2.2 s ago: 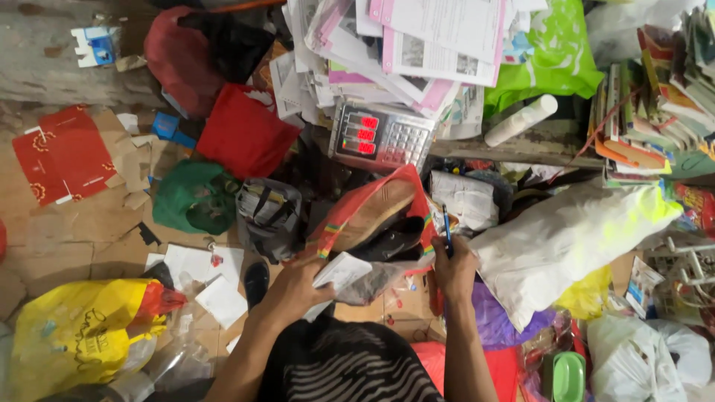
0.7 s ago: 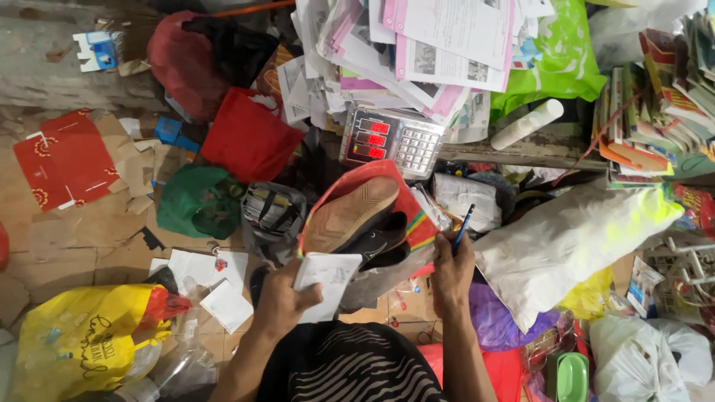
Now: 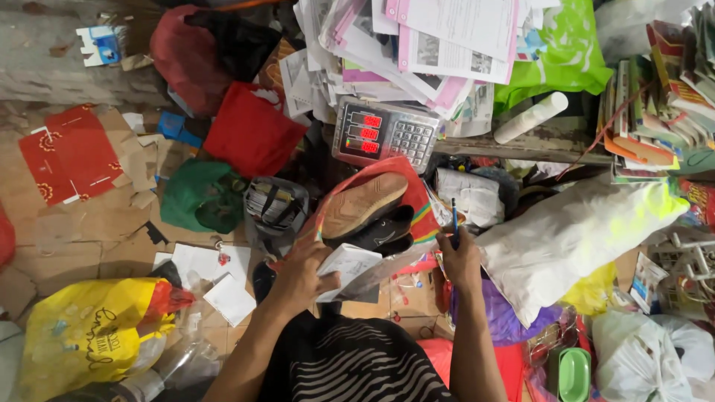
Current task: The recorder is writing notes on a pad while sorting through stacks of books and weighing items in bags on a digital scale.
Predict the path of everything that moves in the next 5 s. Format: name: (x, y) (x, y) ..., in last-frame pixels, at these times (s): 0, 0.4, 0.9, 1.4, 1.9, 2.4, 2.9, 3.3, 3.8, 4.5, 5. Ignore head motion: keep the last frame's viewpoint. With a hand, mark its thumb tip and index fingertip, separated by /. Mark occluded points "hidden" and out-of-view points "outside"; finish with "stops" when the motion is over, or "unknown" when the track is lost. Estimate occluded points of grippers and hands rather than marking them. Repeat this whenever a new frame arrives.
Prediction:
red and clear plastic bag of shoes: (374, 223) (379, 225) (375, 224) (375, 242) (378, 245) (367, 271) (339, 284) (354, 311) (360, 323) (367, 315) (380, 332)
white notepad: (346, 269) (347, 266) (324, 258) (323, 249) (324, 250) (295, 272) (280, 317) (296, 334) (309, 341) (323, 320) (318, 325)
blue pen: (455, 222) (460, 222) (472, 222) (438, 252) (433, 266) (435, 300) (412, 325) (422, 371) (437, 384) (435, 350) (469, 367)
left hand: (340, 276)/(334, 258) (347, 275)/(340, 253) (326, 261)/(324, 235) (327, 244)/(322, 234) (319, 241)/(312, 241) (291, 258)/(289, 262) (271, 310)/(269, 315) (289, 323)/(285, 330) (305, 325)/(297, 333) (317, 310)/(313, 313) (311, 314)/(307, 316)
right hand: (441, 236)/(447, 233) (442, 232)/(450, 231) (454, 225)/(460, 227) (428, 265)/(436, 268) (422, 275)/(430, 278) (416, 304)/(420, 310) (397, 338)/(405, 347) (406, 380)/(414, 385) (417, 388)/(424, 394) (418, 356)/(421, 364) (438, 368)/(439, 374)

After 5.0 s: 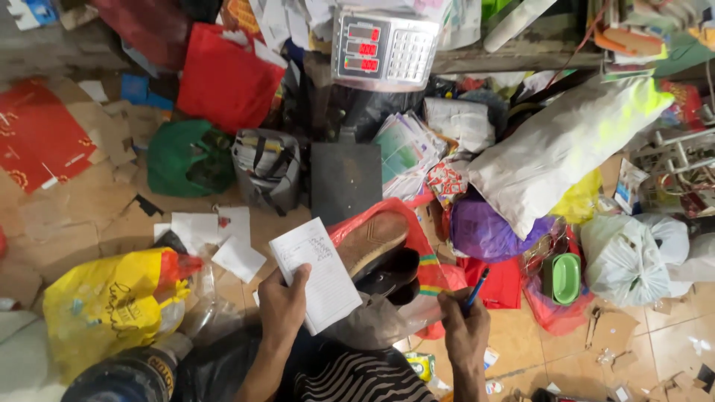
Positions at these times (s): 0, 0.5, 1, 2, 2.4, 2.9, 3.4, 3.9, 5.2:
red and clear plastic bag of shoes: (382, 271) (382, 220) (374, 181) (372, 185) (372, 172) (377, 165) (380, 161) (356, 148) (380, 149)
white notepad: (316, 275) (312, 226) (311, 183) (317, 186) (314, 165) (325, 150) (326, 153) (290, 193) (329, 190)
blue pen: (476, 290) (483, 247) (454, 190) (455, 188) (458, 177) (468, 166) (477, 170) (450, 104) (433, 140)
left hand: (307, 265)/(304, 268) (303, 218)/(300, 219) (302, 175)/(295, 178) (314, 176)/(308, 171) (311, 152)/(303, 157) (322, 139)/(312, 138) (322, 143)/(315, 147) (283, 181)/(279, 188) (329, 179)/(315, 172)
right hand: (445, 296)/(446, 302) (453, 250)/(456, 255) (429, 209)/(432, 213) (429, 206)/(432, 207) (433, 190)/(435, 193) (442, 178)/(443, 182) (449, 180)/(451, 182) (430, 125)/(434, 125) (425, 155)/(428, 157)

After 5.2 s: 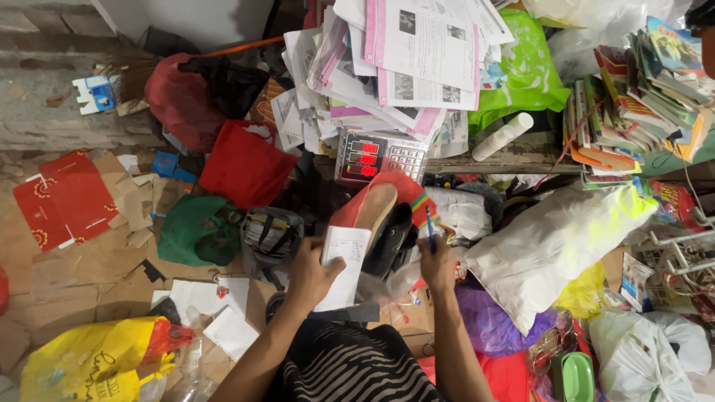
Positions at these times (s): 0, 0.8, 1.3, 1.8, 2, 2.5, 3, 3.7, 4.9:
red and clear plastic bag of shoes: (385, 234) (371, 267) (366, 241) (380, 239) (385, 240) (373, 238) (366, 254) (364, 228) (384, 232)
white notepad: (342, 267) (314, 267) (326, 265) (335, 250) (342, 252) (344, 235) (324, 267) (328, 250) (334, 242)
blue pen: (430, 229) (446, 235) (401, 188) (454, 219) (461, 232) (375, 254) (433, 249) (429, 191) (467, 241)
left hand: (343, 258)/(331, 251) (321, 258)/(315, 258) (323, 256)/(316, 254) (337, 240)/(328, 239) (344, 241)/(337, 238) (351, 227)/(342, 220) (325, 251)/(319, 250) (327, 239)/(322, 244) (328, 230)/(335, 228)
right hand: (423, 240)/(426, 242) (431, 244)/(437, 251) (395, 202)/(402, 201) (432, 225)/(444, 223) (439, 235)/(450, 235) (375, 261)/(378, 252) (419, 260)/(424, 256) (413, 203)/(423, 194) (475, 233)/(454, 235)

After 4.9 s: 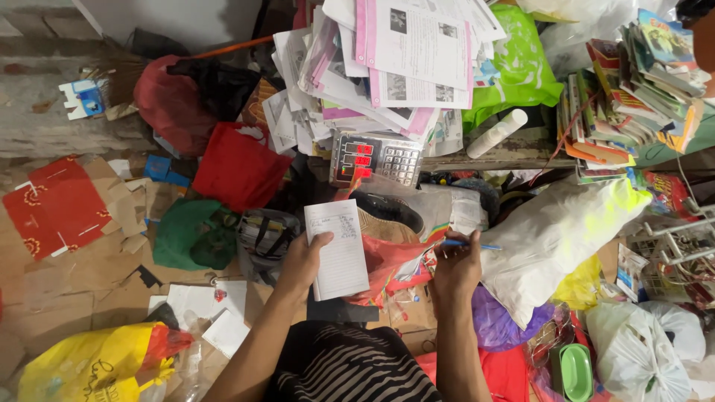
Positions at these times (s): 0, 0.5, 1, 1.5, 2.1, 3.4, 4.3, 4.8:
white notepad: (336, 248) (325, 257) (316, 257) (316, 255) (306, 253) stops
blue pen: (469, 245) (429, 248) (400, 235) (374, 248) (357, 242) (397, 224) (434, 203) (413, 204)
left hand: (330, 236)/(337, 234) (315, 259)/(317, 243) (306, 260)/(305, 244) (307, 259)/(305, 240) (297, 256)/(296, 241) stops
right hand: (476, 236)/(456, 239) (420, 235)/(406, 226) (388, 248)/(385, 249) (368, 267)/(369, 268) (355, 264)/(353, 275) (413, 205)/(413, 212) (459, 191)/(455, 200) (422, 205)/(422, 208)

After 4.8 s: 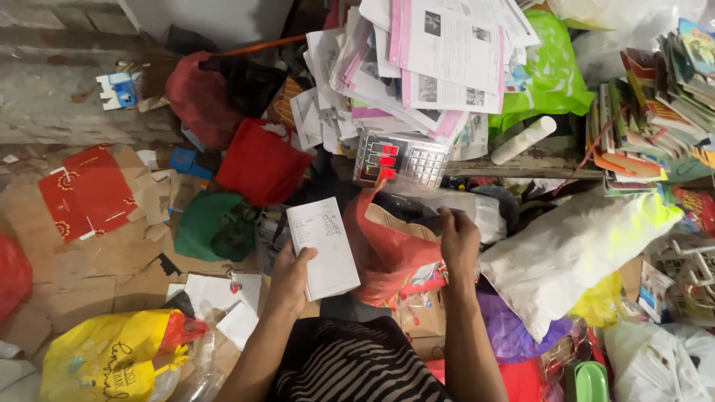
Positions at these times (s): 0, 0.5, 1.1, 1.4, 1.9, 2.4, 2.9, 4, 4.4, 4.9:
white notepad: (323, 248) (323, 249) (321, 246) (318, 245) (316, 244) (360, 248) (398, 259) (604, 300) (602, 302) (588, 303)
blue pen: (432, 209) (424, 207) (404, 181) (390, 163) (409, 169) (484, 196) (485, 221) (616, 386) (603, 372) (625, 377)
left hand: (312, 249)/(313, 235) (314, 251)/(314, 235) (311, 249)/(310, 233) (307, 249)/(306, 231) (306, 248)/(305, 231) (342, 251)/(351, 230) (383, 262)/(394, 251) (586, 323)/(587, 275) (578, 321)/(577, 279) (567, 316)/(566, 277)
right hand: (442, 210)/(441, 213) (443, 217)/(436, 211) (414, 203)/(412, 189) (398, 188)/(394, 170) (422, 191)/(416, 175) (478, 214)/(470, 209) (497, 217)/(477, 205) (604, 371)/(598, 346) (585, 342)/(599, 335) (587, 355)/(611, 336)

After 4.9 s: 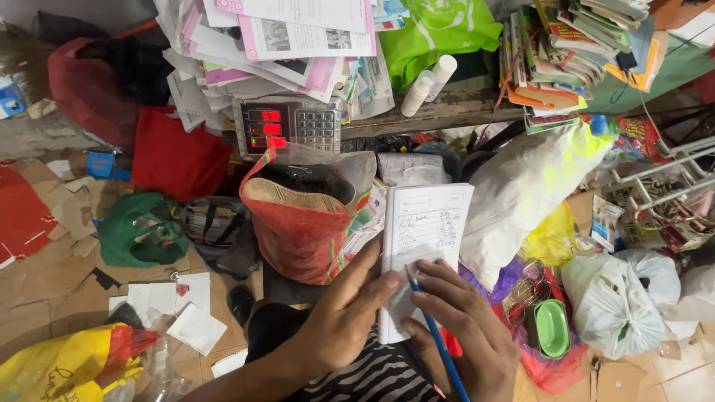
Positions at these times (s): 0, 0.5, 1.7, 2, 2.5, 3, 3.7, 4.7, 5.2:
white notepad: (422, 257) (429, 261) (420, 258) (418, 260) (415, 257) (414, 256) (415, 259) (412, 262) (389, 256)
blue pen: (437, 334) (444, 346) (436, 336) (432, 335) (438, 334) (439, 335) (440, 334) (474, 345) (454, 330)
left hand: (393, 276)/(406, 232) (397, 285)/(408, 236) (391, 287)/(404, 239) (387, 286)/(399, 240) (385, 285)/(397, 239) (385, 286)/(396, 239) (384, 290)/(396, 242) (379, 284)/(394, 239) (392, 269)/(389, 229)
right hand: (406, 315)/(423, 291) (410, 310)/(424, 296) (416, 302)/(429, 298) (411, 301)/(425, 298) (415, 301)/(425, 298) (418, 300)/(428, 298) (420, 302)/(430, 302) (451, 308)/(455, 305) (445, 297)/(448, 283)

